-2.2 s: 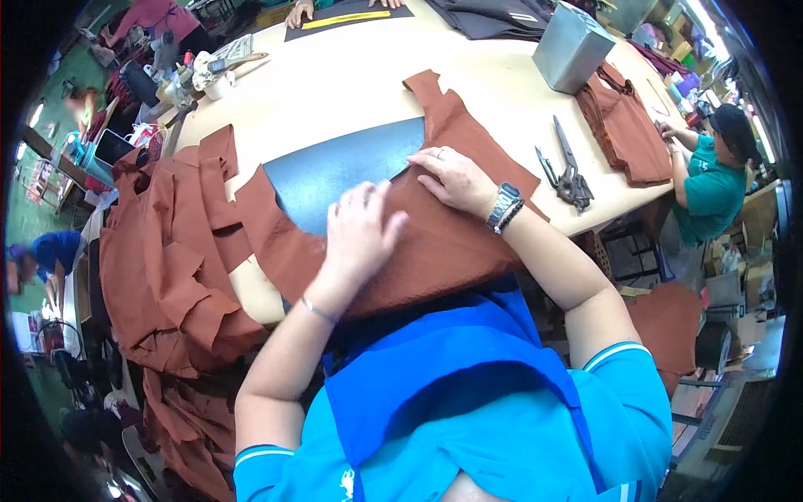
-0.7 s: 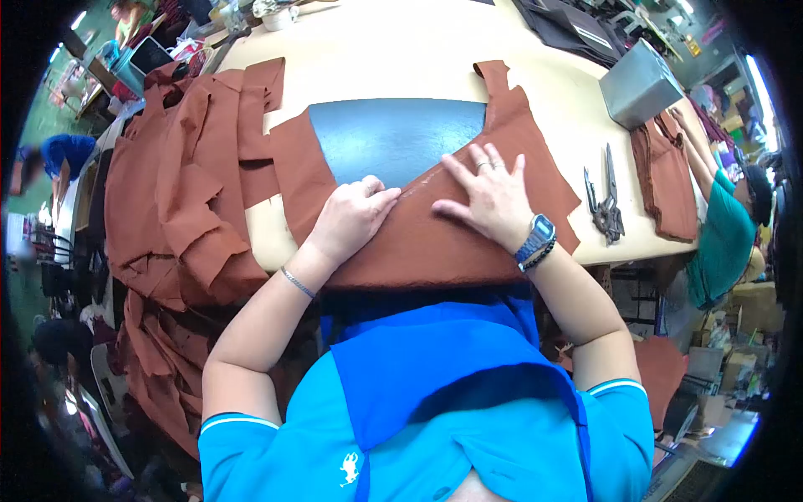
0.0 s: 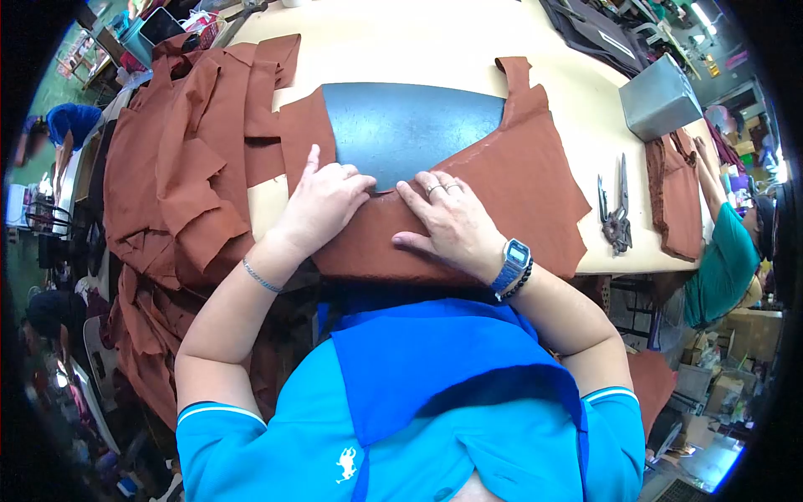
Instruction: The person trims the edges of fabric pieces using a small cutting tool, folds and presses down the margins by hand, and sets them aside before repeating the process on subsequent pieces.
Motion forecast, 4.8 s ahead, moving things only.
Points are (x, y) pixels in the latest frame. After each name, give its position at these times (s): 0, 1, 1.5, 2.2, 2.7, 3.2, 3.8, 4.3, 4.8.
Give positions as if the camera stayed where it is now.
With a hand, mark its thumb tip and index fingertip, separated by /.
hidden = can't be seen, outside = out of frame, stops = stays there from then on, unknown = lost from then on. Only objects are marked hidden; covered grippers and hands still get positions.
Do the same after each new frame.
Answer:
rust-brown fabric piece: (445, 226) (433, 227) (440, 220) (389, 232) (182, 289) (107, 382) (147, 357) stops
rust-brown fabric piece: hidden hidden hidden hidden hidden hidden (204, 173) (378, 147) (436, 72)
left hand: (362, 192)/(370, 187) (324, 184)/(333, 185) (323, 183)/(332, 180) (302, 243)/(282, 245) (60, 340)/(64, 302) unknown
right hand: (397, 241)/(399, 185) (381, 256)/(372, 190) (366, 262)/(361, 186) (382, 260)/(386, 189) (420, 156)/(421, 131) (435, 151)/(434, 142) (436, 152)/(436, 145) (462, 176)/(445, 130) (547, 100)/(543, 95)

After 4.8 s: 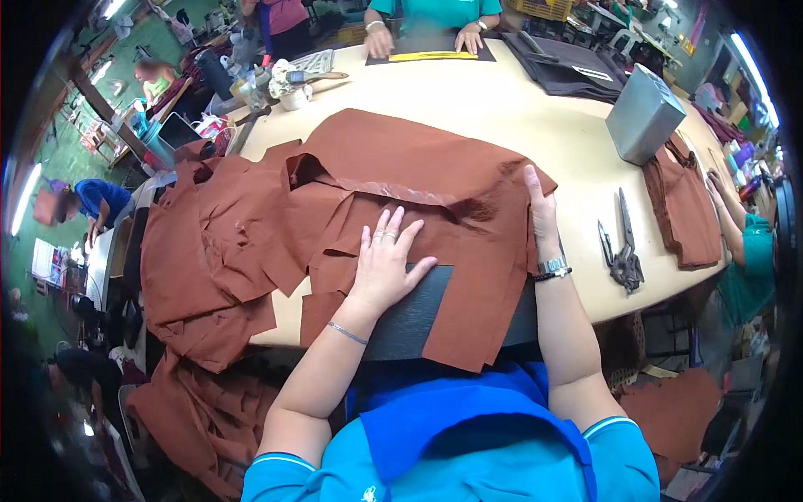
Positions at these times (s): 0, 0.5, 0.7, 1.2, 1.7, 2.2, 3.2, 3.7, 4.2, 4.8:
rust-brown fabric piece: (420, 169) (420, 170) (420, 171) (399, 161) (434, 173) (436, 171) (453, 153) (457, 151) (466, 164) (450, 188)
rust-brown fabric piece: (333, 238) (323, 228) (321, 229) (319, 229) (255, 180) (227, 213) (199, 237) (210, 255) stops
left hand: (430, 262)/(416, 222) (397, 237)/(378, 203) (398, 239)/(384, 208) (365, 226)/(370, 207) (176, 183)/(184, 157) (174, 201)/(152, 192) (124, 170)/(114, 179) (292, 206)/(279, 179) (347, 169)/(346, 160) (364, 309)/(349, 289)
right hand: (526, 169)/(524, 163) (506, 186)/(539, 166) (500, 198)/(532, 178) (581, 180)/(583, 169) (567, 175)/(571, 170) (559, 177)/(562, 171) (551, 174)/(552, 167) (546, 177)/(548, 170) (548, 226)/(555, 210) (599, 234)/(604, 223)

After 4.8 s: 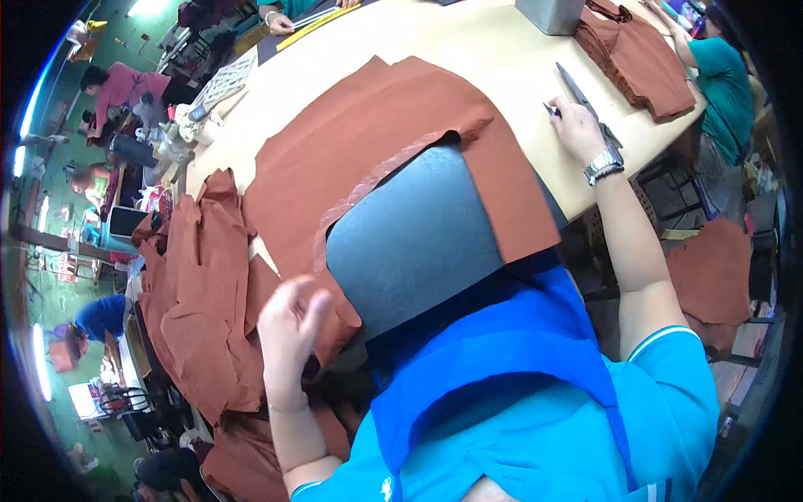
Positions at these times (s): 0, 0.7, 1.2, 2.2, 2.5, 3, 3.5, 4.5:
rust-brown fabric piece: (370, 138) (362, 149) (374, 147) (370, 152) (369, 153) (369, 149) (368, 171) (334, 163)
small black thread snips: (553, 110) (518, 127) (401, 231) (396, 233) (395, 234) (394, 235) (419, 182) (431, 184)
left hand: (331, 295)/(312, 282) (302, 261)/(301, 251) (348, 262)/(347, 231) (338, 268)/(337, 240) (337, 264)/(338, 241) (340, 266)/(337, 237) (310, 305)/(278, 284) (387, 180)/(386, 180)
right hand: (552, 116)/(553, 103) (516, 135)/(519, 115) (388, 217)/(378, 239) (387, 216)/(376, 243) (389, 217)/(379, 243) (384, 219)/(376, 245) (407, 204)/(415, 179) (430, 164)/(414, 185)

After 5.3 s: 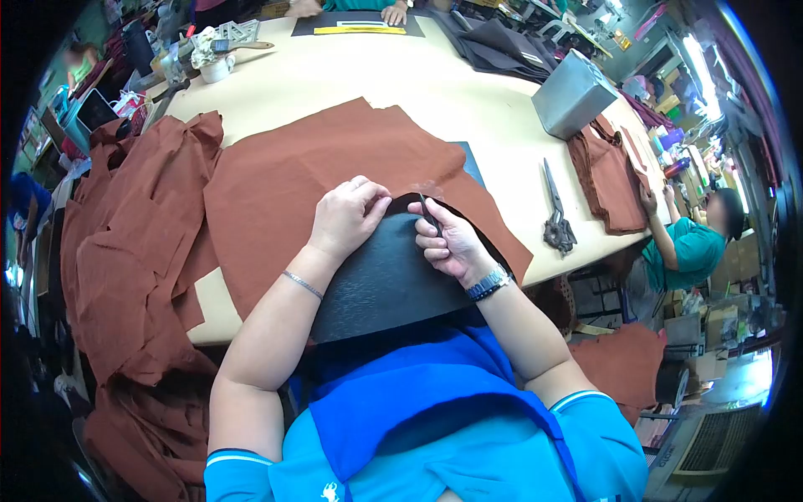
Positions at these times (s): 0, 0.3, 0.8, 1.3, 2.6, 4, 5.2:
rust-brown fabric piece: (333, 163) (331, 163) (330, 164) (332, 165) (363, 271) (368, 272) (363, 266)
small black thread snips: (429, 215) (427, 215) (424, 214) (506, 186) hidden (527, 185) (527, 185)
left hand: (385, 199)/(382, 196) (385, 199)/(382, 198) (384, 199)/(381, 197) (379, 211)/(375, 196) (420, 253)/(411, 214) (379, 215)/(398, 217) (345, 178)/(344, 168)

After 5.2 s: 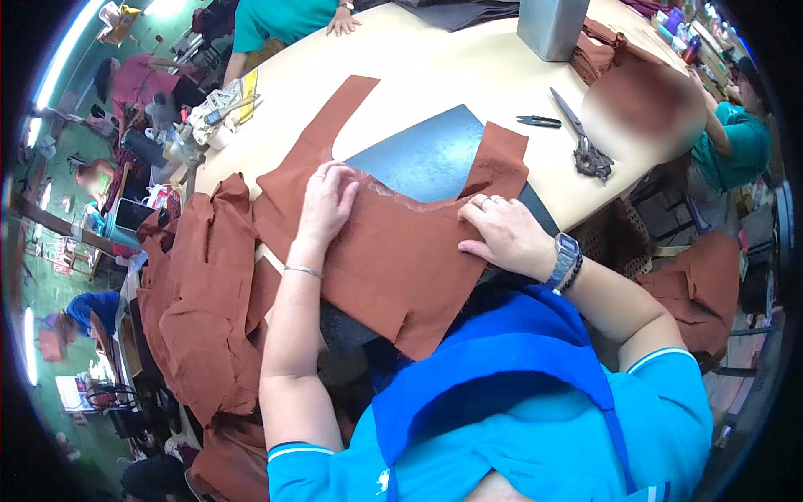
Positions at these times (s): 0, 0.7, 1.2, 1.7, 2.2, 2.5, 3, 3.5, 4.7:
rust-brown fabric piece: (395, 257) (458, 243) (459, 253) (459, 256) (442, 270) (437, 273) (438, 274) (438, 278) (413, 278)
left hand: (357, 185)/(352, 177) (446, 271)/(423, 224) (413, 235)/(414, 226) (412, 238)/(412, 228) (396, 265)/(397, 255) (394, 267)/(392, 258) (374, 279)/(375, 273) (356, 287)/(362, 280) (361, 334)/(325, 327)
right hand: (469, 241)/(471, 222) (453, 187)/(443, 172) (456, 194)/(441, 182) (450, 240)/(438, 187) (430, 266)/(416, 224) (426, 279)/(414, 227) (413, 296)/(398, 259) (411, 307)/(387, 266) (429, 300)/(404, 244)

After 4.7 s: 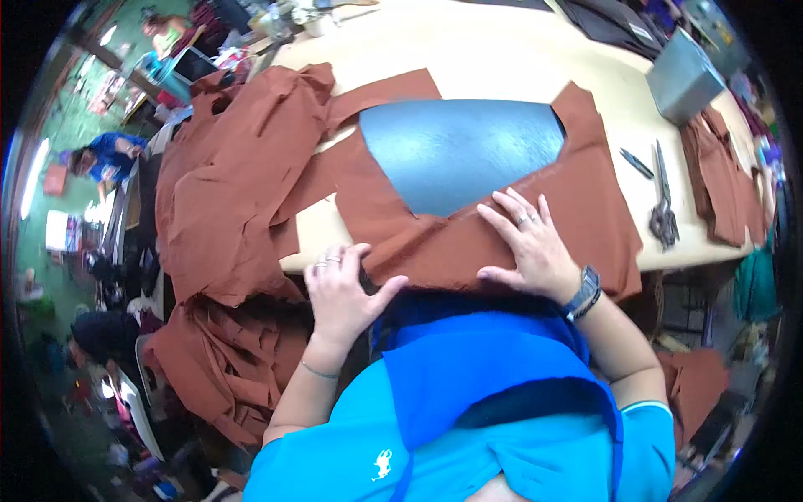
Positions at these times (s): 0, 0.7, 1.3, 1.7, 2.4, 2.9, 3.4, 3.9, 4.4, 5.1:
rust-brown fabric piece: (477, 245) (191, 313) (158, 360) (212, 365) stops
rust-brown fabric piece: (232, 195) (232, 195) (232, 195) (224, 205) (285, 177) (404, 187) (397, 179) (487, 214) (461, 120) (487, 98)
left hand: (401, 277)/(365, 253) (112, 344)/(117, 323) (193, 327)/(181, 315) (163, 284)/(159, 279) (387, 109)/(350, 89) (467, 229)/(462, 200) (398, 222)/(374, 193) (474, 310)/(495, 286) (352, 127)/(343, 98) (495, 177)/(483, 161)
right hand: (482, 273)/(485, 208) (515, 173)/(513, 148) (511, 178)/(510, 161) (507, 182)/(507, 164) (513, 177)/(513, 152) (516, 180)/(512, 159) (509, 187)/(511, 179) (503, 170)/(516, 128) (610, 127)/(645, 112) (538, 201)/(547, 179)

